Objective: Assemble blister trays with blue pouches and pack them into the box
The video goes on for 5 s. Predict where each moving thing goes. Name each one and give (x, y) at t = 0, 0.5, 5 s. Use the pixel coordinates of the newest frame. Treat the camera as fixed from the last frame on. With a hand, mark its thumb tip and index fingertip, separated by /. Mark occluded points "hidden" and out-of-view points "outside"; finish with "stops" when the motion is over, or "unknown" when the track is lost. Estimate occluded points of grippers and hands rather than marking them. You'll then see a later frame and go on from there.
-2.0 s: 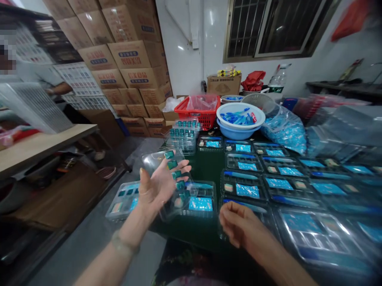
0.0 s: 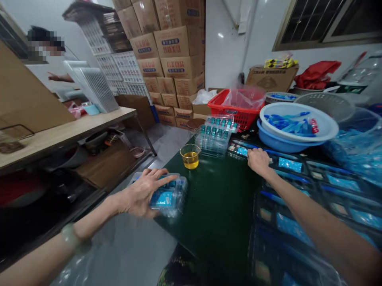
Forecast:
left hand: (160, 209)/(178, 176) (165, 221)/(180, 178) unknown
right hand: (250, 156)/(249, 155) (254, 163)/(252, 162) unknown

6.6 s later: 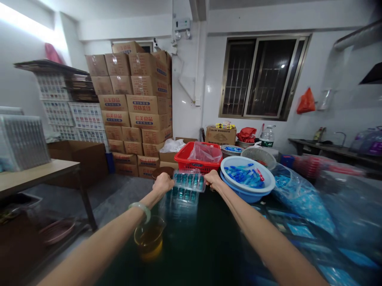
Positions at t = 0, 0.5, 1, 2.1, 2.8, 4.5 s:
clear blister lid with teal inserts: (189, 180) (188, 180) (191, 171) outside outside outside
left hand: (174, 180)/(170, 182) (174, 179)/(170, 181) (175, 172)/(172, 176) outside/(184, 270) outside outside/(143, 284)
right hand: (202, 175)/(204, 176) (201, 170)/(202, 172) (204, 161)/(204, 163) outside unknown

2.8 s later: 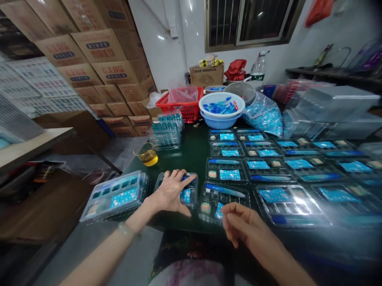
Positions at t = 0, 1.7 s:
blister tray with blue pouch and pen: (177, 191) (105, 197)
clear blister lid with teal inserts: (177, 188) (121, 182)
left hand: (191, 219)/(196, 176) (127, 197)/(130, 161)
right hand: (228, 214)/(222, 215) (202, 203)/(196, 202)

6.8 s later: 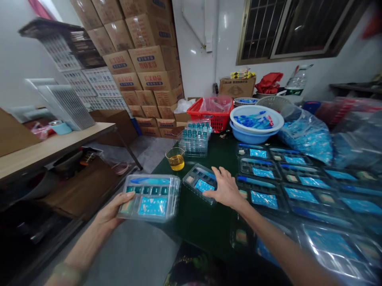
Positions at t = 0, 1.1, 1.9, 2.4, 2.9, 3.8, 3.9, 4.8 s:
blister tray with blue pouch and pen: (202, 184) (176, 194) (182, 192) (179, 188) stops
clear blister lid with teal inserts: (202, 180) (176, 187) (183, 186) (180, 183) stops
stack of assembled blister trays: (150, 199) (175, 201) (179, 200) (175, 191) stops
clear blister lid with teal inserts: hidden hidden hidden hidden (194, 125) (195, 123) (197, 121) (278, 152)
right hand: (205, 192)/(213, 167) (200, 189)/(199, 189) (222, 186)/(223, 177) (262, 246)/(255, 243) (233, 153)/(231, 158) (207, 122)/(208, 125) (209, 122)/(210, 124) (297, 144)/(293, 150)

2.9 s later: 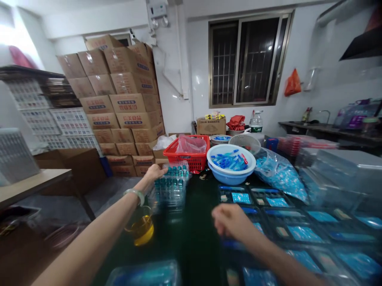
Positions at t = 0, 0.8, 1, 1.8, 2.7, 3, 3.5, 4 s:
clear blister lid with teal inserts: (172, 172) (172, 170) (174, 168) (264, 204) outside outside outside outside
left hand: (168, 167)/(164, 170) (160, 167)/(158, 168) (162, 165)/(161, 164) (239, 188)/(247, 203) outside/(256, 238) outside/(259, 238) outside outside
right hand: (216, 214)/(214, 222) (186, 168)/(188, 170) (187, 168)/(189, 170) (279, 193)/(278, 201) outside outside unknown

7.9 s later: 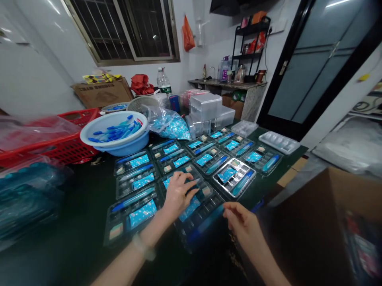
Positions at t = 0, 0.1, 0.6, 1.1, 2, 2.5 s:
clear blister lid with teal inserts: (200, 205) (201, 205) (200, 199) (191, 191) (94, 285) (21, 273)
left hand: (197, 187)/(198, 184) (196, 187)/(199, 184) (178, 180)/(179, 170) (169, 183)/(176, 180) outside/(105, 238) outside/(49, 219)
right hand: (226, 209)/(223, 207) (228, 210)/(225, 208) (227, 205)/(227, 193) (212, 188)/(210, 191) (148, 246)/(156, 252) (126, 275)/(123, 255)

